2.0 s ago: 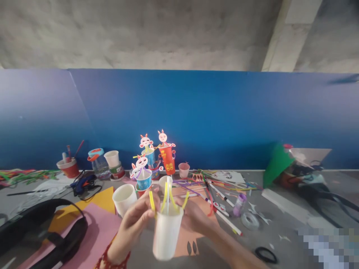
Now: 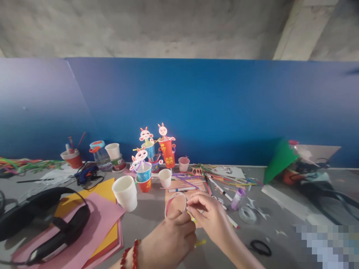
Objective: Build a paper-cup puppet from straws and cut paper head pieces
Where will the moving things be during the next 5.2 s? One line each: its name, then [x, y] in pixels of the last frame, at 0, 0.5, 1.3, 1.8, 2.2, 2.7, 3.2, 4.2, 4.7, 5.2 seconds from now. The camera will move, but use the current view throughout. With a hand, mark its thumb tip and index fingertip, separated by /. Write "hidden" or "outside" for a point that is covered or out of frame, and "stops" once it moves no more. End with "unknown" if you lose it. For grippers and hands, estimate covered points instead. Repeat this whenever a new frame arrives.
white paper cup with yellow straws: [188, 241] [188, 241] [188, 238] [191, 234] [189, 235] [194, 243] [205, 259] [187, 232] [188, 235] [191, 240]
thin roll of tape: [176, 206] [177, 207] [177, 204] [177, 206] [176, 208] [178, 205] [186, 215] hidden hidden hidden
left hand: [194, 246]/[190, 243] [194, 246]/[189, 243] [194, 243]/[189, 239] [196, 238]/[193, 237] [193, 237]/[190, 236] [203, 251]/[199, 253] outside [183, 206]/[180, 217] [184, 206]/[179, 217] [188, 216]/[189, 222]
right hand: [190, 206]/[188, 209] [191, 207]/[191, 208] [192, 209]/[190, 214] [188, 203]/[190, 208] [187, 202]/[191, 207] [187, 201]/[190, 203] [199, 199]/[188, 183] [195, 217]/[193, 222] [197, 211]/[191, 214] [196, 208]/[186, 209]

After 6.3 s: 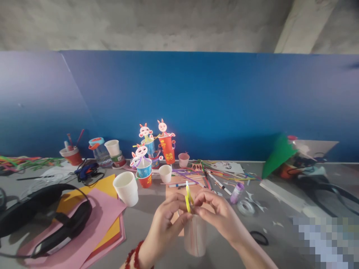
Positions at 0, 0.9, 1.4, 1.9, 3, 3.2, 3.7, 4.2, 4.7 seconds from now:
white paper cup with yellow straws: [195, 233] [193, 235] [193, 231] [192, 232] [192, 228] [192, 228] [191, 229] [192, 230] [188, 220]
left hand: [192, 213]/[195, 218] [192, 206]/[190, 217] [192, 206]/[190, 217] [193, 206]/[193, 214] [191, 204]/[191, 215] [191, 205]/[190, 215] [190, 205]/[188, 216] [188, 214]/[190, 215] [182, 206]/[188, 206]
right hand: [195, 207]/[197, 210] [199, 217]/[198, 221] [198, 212]/[198, 220] [198, 215]/[196, 216] [198, 214]/[198, 222] [197, 214]/[197, 221] [194, 214]/[193, 210] [193, 216]/[192, 209] [192, 209]/[189, 204]

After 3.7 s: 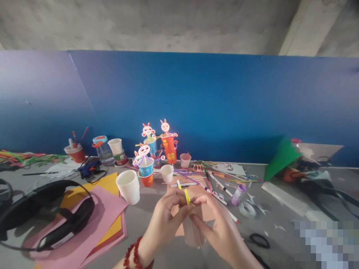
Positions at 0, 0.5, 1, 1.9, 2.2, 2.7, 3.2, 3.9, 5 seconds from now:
white paper cup with yellow straws: [193, 228] [194, 229] [190, 219] [190, 202] [190, 204] [189, 204] [192, 211] [191, 211] [190, 217]
left hand: [192, 204]/[190, 214] [190, 213]/[192, 214] [184, 205]/[190, 205] [192, 208]/[190, 192] [187, 203]/[186, 190] [190, 206]/[186, 192] [189, 212]/[188, 194] [186, 204]/[187, 200] [186, 207]/[188, 209]
right hand: [196, 213]/[195, 210] [194, 215]/[194, 208] [194, 209]/[191, 203] [197, 201]/[193, 199] [203, 197]/[205, 186] [194, 202]/[194, 200] [194, 204]/[196, 206] [195, 205]/[195, 207] [192, 205]/[196, 212]

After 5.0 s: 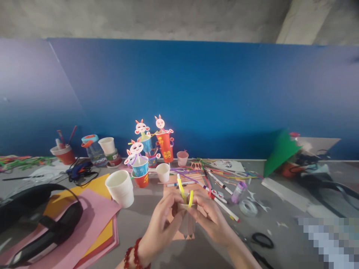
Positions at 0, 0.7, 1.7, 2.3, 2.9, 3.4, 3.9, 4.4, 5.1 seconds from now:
white paper cup with yellow straws: [187, 220] [188, 221] [188, 222] [189, 224] [189, 225] [188, 218] [190, 210] [185, 208] [179, 212]
left hand: [183, 209]/[185, 211] [181, 209]/[183, 215] [181, 211]/[182, 214] [182, 210]/[181, 216] [182, 207]/[181, 216] [189, 214]/[183, 192] [182, 206]/[181, 186] [175, 204]/[182, 188] [172, 202]/[182, 202]
right hand: [190, 206]/[194, 215] [188, 208]/[192, 217] [189, 211]/[194, 218] [196, 214]/[199, 219] [194, 210]/[199, 219] [196, 209]/[196, 219] [215, 191]/[214, 185] [197, 199]/[200, 183] [195, 206]/[192, 200]

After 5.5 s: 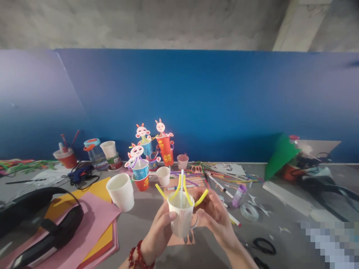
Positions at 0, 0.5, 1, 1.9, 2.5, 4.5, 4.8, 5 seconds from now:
white paper cup with yellow straws: [181, 214] [180, 203] [155, 212] [172, 200] [174, 220] [150, 223] [150, 221] [151, 220]
left hand: [175, 211]/[184, 198] [182, 207]/[182, 188] [155, 218]/[154, 197] [167, 204]/[164, 183] [172, 230]/[172, 195] [151, 214]/[146, 206] unknown
right hand: [198, 210]/[195, 194] [191, 203]/[191, 188] [198, 193]/[197, 189] [175, 219]/[175, 218] [195, 199]/[189, 204] [216, 238]/[216, 246] stops

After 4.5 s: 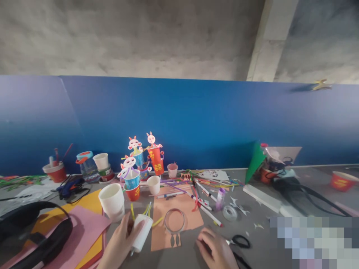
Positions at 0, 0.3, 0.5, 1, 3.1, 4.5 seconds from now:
white paper cup with yellow straws: [141, 232] [142, 228] [143, 226] [140, 219] [144, 206] [144, 206]
white paper with cut-out holes: [214, 175] [214, 175] [214, 175] [214, 175] [220, 161] [169, 256]
right hand: [201, 239]/[201, 247] [201, 238]/[202, 247] [200, 238]/[202, 248] [202, 240]/[200, 247] [227, 154]/[229, 157] [190, 216]/[183, 217]

